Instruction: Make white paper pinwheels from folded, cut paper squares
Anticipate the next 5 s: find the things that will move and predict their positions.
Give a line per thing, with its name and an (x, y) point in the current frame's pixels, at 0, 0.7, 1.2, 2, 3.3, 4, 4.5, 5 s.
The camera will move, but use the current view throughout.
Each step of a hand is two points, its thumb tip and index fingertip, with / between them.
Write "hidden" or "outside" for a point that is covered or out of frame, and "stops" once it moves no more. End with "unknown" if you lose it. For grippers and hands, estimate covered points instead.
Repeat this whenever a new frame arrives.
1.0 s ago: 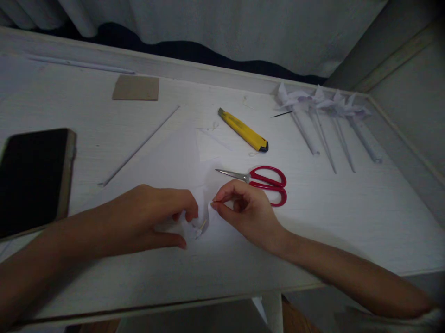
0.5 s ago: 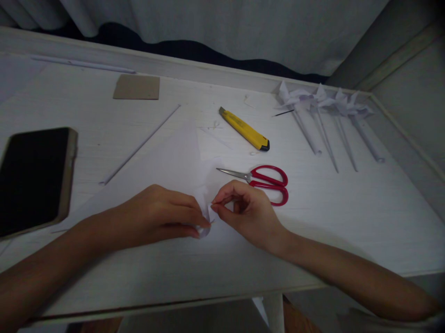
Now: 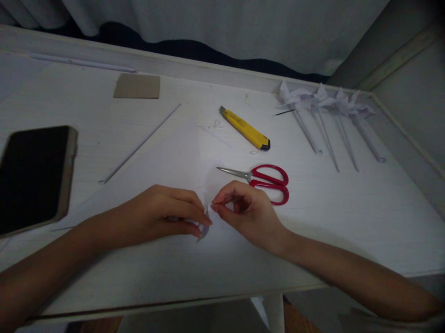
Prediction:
left hand: (198, 233)/(212, 229) (205, 232)/(206, 223) (209, 231)/(207, 208) (211, 232)/(210, 206) (213, 233)/(210, 214) stops
right hand: (217, 208)/(217, 205) (221, 210)/(216, 209) (221, 211)/(215, 211) (220, 211)/(219, 212) (219, 216)/(221, 214) (220, 217)/(221, 218) (220, 218)/(221, 217) (219, 215)/(220, 214)

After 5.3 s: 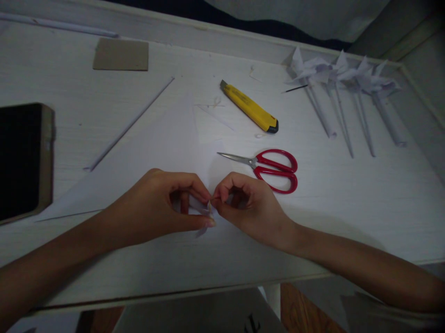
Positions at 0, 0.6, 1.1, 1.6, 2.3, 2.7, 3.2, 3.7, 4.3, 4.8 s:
partly folded white paper pinwheel: (206, 209) (206, 210) (206, 209) (207, 206) (207, 199) (206, 200) (210, 201) (208, 201) (208, 209) (209, 215)
left hand: (213, 223)/(209, 204) (213, 223)/(206, 208) (210, 219)/(205, 206) (211, 211)/(206, 201) (208, 211)/(204, 198) (208, 208)/(205, 199) (209, 212)/(208, 201) (211, 215)/(206, 196) (208, 220)/(204, 207) (207, 223)/(204, 209)
right hand: (220, 205)/(222, 203) (222, 207)/(224, 206) (221, 207)/(222, 207) (222, 204)/(220, 198) (234, 174)/(237, 169) (221, 193)/(234, 182) (223, 188)/(226, 177) (225, 198)/(212, 188) (219, 213)/(211, 208) (221, 219)/(220, 217)

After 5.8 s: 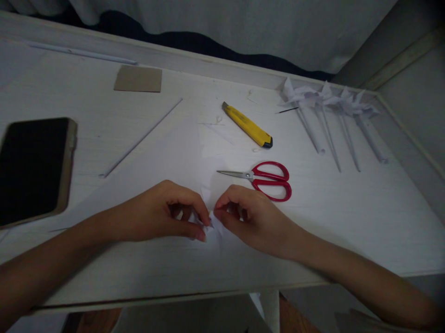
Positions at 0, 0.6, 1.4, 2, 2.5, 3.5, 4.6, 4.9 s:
left hand: (205, 237)/(207, 228) (205, 238)/(206, 228) (206, 237)/(205, 228) (210, 239)/(207, 207) (209, 236)/(211, 210) stops

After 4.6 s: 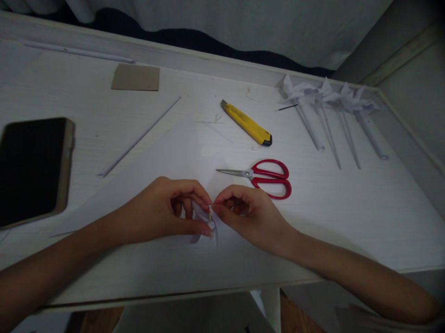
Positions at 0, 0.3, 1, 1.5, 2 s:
right hand: (218, 209)/(214, 209) (216, 211)/(214, 211) (212, 212)/(214, 211) (218, 215)/(213, 211) (225, 219)/(219, 211)

